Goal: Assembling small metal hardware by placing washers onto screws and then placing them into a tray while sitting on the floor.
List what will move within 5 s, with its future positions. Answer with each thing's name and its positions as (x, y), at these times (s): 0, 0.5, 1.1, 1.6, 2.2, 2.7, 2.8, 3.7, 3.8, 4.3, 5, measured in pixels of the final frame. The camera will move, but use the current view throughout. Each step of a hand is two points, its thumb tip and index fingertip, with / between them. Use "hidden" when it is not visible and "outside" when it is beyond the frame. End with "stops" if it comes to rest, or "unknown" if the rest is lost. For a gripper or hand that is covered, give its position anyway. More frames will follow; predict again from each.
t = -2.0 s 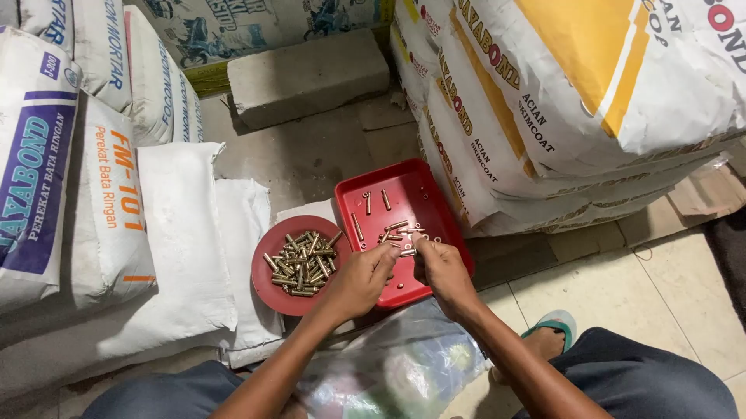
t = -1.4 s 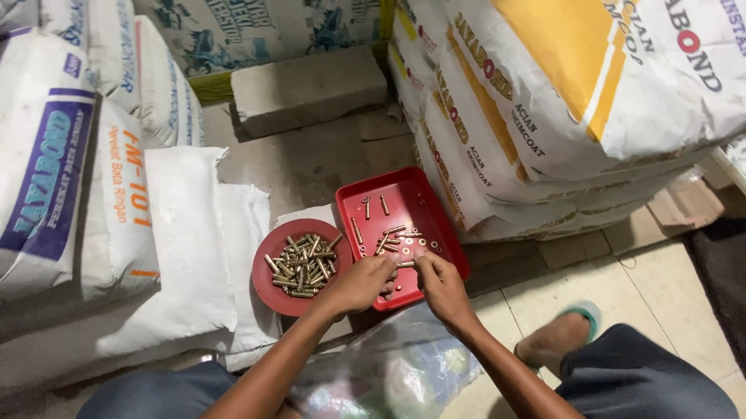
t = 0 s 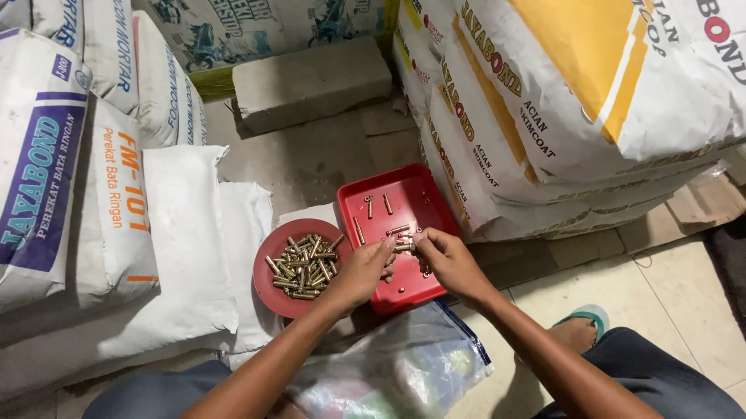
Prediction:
brass sleeve anchor bolt: (402, 248) (400, 248) (407, 246) (397, 246) (397, 244) (401, 242) (401, 240) (399, 237) stops
left hand: (390, 240)/(389, 264) (388, 239)/(388, 265) (390, 243)/(389, 266) (383, 241)/(383, 266) (381, 237)/(381, 260) (385, 234)/(383, 257) (384, 233)/(384, 256) (384, 230)/(387, 253) stops
right hand: (418, 241)/(415, 256) (414, 251)/(408, 256) (420, 257)/(415, 252) (409, 250)/(404, 232) (413, 242)/(404, 235) (411, 239)/(409, 242) (410, 242)/(408, 234) (413, 237)/(410, 241) (410, 238)/(408, 232) (411, 235)/(405, 229) (410, 240)/(406, 224)

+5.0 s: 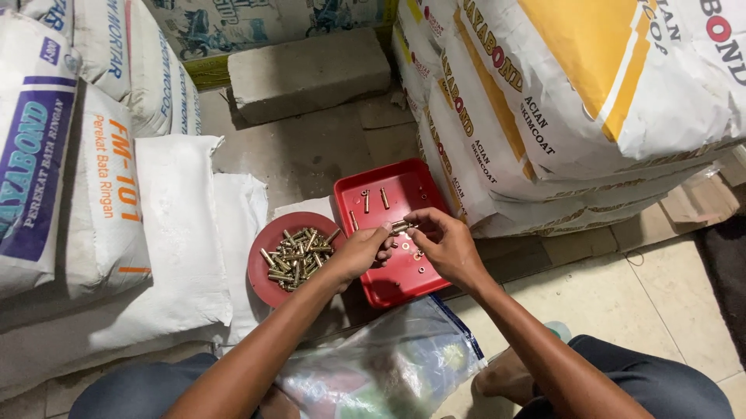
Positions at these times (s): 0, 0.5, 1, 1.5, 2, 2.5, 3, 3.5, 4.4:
brass sleeve anchor bolt: (400, 228) (402, 229) (398, 232) (395, 221) (391, 210) stops
brass sleeve anchor bolt: hidden hidden hidden hidden hidden hidden (400, 241) (417, 250) (403, 244)
left hand: (387, 223)/(388, 247) (383, 235)/(388, 252) (378, 243)/(382, 256) (369, 247)/(375, 236) (299, 297)/(295, 289) (313, 271)/(311, 276) (400, 246)/(409, 253) (412, 262)/(416, 258) (395, 255)/(402, 261)
right hand: (409, 236)/(406, 219) (408, 250)/(404, 230) (415, 247)/(410, 220) (408, 240)/(412, 221) (331, 279)/(331, 270) (344, 267)/(347, 267) (411, 267)/(410, 258) (429, 244)/(430, 266) (416, 243)/(412, 258)

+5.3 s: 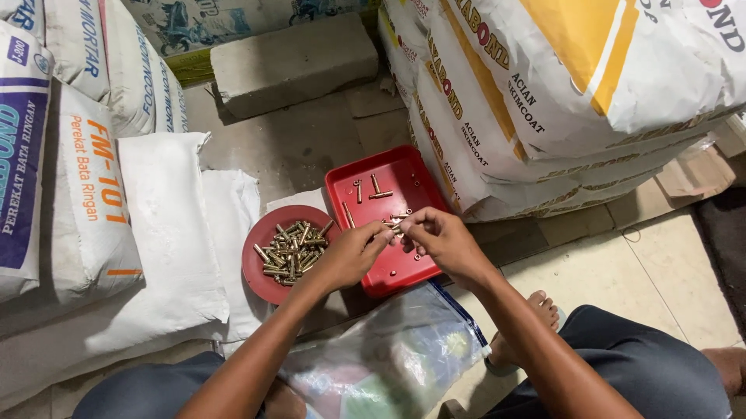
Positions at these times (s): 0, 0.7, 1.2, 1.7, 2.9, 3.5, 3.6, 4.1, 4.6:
left hand: (385, 237)/(384, 254) (380, 232)/(380, 252) (379, 227)/(379, 247) (383, 232)/(385, 242) (372, 217)/(372, 242) (374, 218)/(373, 245) (372, 217)/(374, 242) (376, 228)/(380, 204) (311, 270)/(313, 265)
right hand: (404, 230)/(402, 236) (408, 226)/(407, 231) (410, 219)/(405, 214) (409, 223)/(404, 224) (409, 218)/(407, 205) (406, 224)/(402, 212) (408, 222)/(406, 201) (410, 227)/(408, 201) (345, 288)/(337, 278)

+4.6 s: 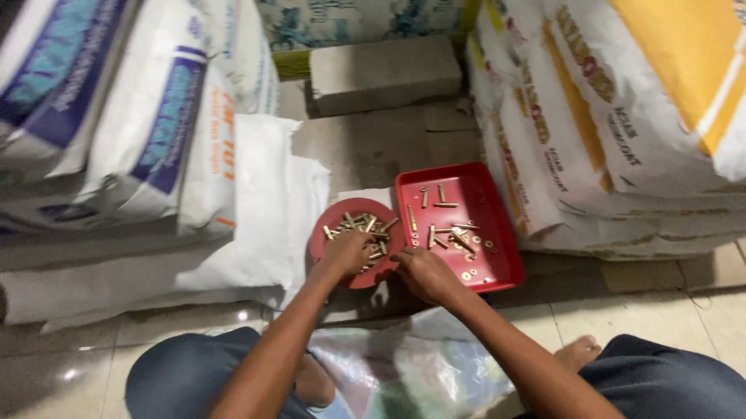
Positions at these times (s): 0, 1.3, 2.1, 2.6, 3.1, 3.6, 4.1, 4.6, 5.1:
brass sleeve anchor bolt: hidden hidden (495, 219) (483, 218) (482, 212) (480, 224) stops
left hand: (369, 250)/(370, 247) (353, 275)/(357, 264) (482, 212)/(480, 238) (468, 209)/(464, 233) (478, 222)/(478, 226) (469, 231)/(468, 232) (470, 226)/(470, 224) (468, 221)/(460, 230) (470, 224)/(466, 227)
right hand: (400, 271)/(394, 261) (375, 271)/(367, 269) (510, 206)/(511, 245) (502, 217)/(495, 221) (498, 220)/(486, 221) (494, 229)/(487, 224) (500, 220)/(494, 236) (493, 219)/(486, 236) (493, 223)/(497, 245)

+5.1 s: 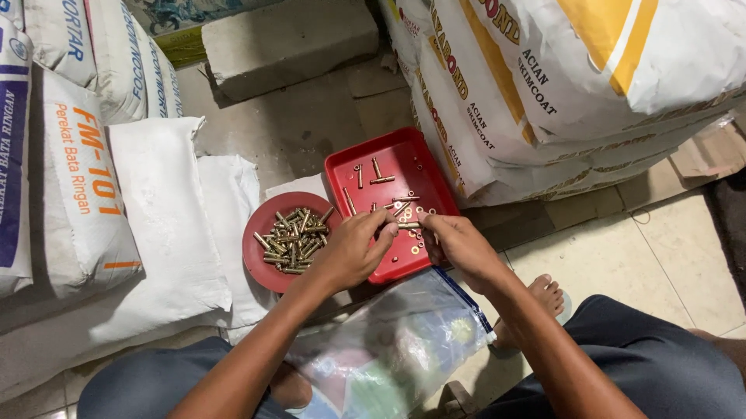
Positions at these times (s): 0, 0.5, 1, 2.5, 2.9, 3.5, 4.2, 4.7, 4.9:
brass sleeve anchor bolt: (408, 226) (406, 221) (413, 222) (405, 215) (404, 215) (399, 211) (397, 208) (402, 211) (403, 214)
left hand: (394, 230)/(393, 231) (394, 226)/(388, 242) (398, 227)/(393, 243) (389, 216)/(387, 237) (387, 215)/(387, 236) (383, 203)/(383, 231) (382, 203)/(381, 227) (388, 210)/(390, 234) (389, 219)/(398, 221)
right hand: (422, 220)/(429, 245) (421, 211)/(413, 224) (428, 212)/(422, 235) (424, 212)/(413, 225) (419, 211)/(411, 216) (414, 218)/(414, 203) (417, 210)/(416, 184) (415, 223)/(412, 189) (414, 221)/(407, 206)

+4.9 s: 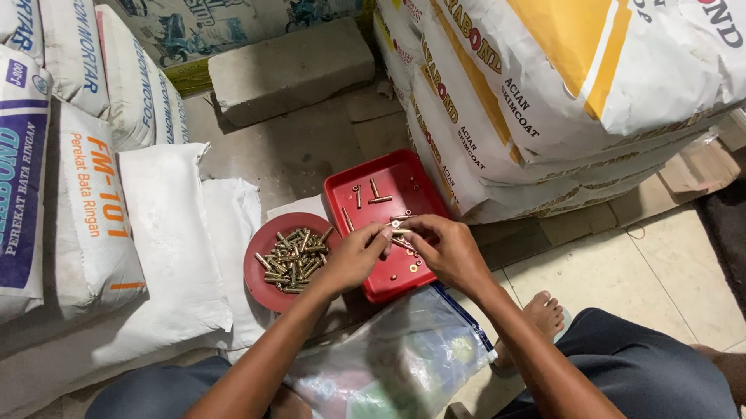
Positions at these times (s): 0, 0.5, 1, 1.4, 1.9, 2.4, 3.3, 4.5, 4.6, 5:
brass sleeve anchor bolt: (400, 232) (371, 228) (371, 228) hidden hidden hidden hidden hidden hidden hidden
brass sleeve anchor bolt: hidden hidden hidden hidden (355, 247) (405, 226) stops
left hand: (386, 237)/(395, 238) (310, 275)/(309, 263) (304, 300)/(301, 287) (301, 303)/(303, 291) (345, 261)/(352, 255) (386, 216)/(386, 249) (391, 227)/(382, 249) (390, 223)/(380, 250) (389, 225)/(381, 250) (391, 230)/(387, 244)
right hand: (409, 238)/(403, 224) (353, 273)/(342, 259) (333, 286)/(328, 284) (333, 286)/(328, 289) (365, 244)/(365, 256) (428, 223)/(420, 230) (423, 224)/(412, 238) (418, 230)/(412, 220) stops

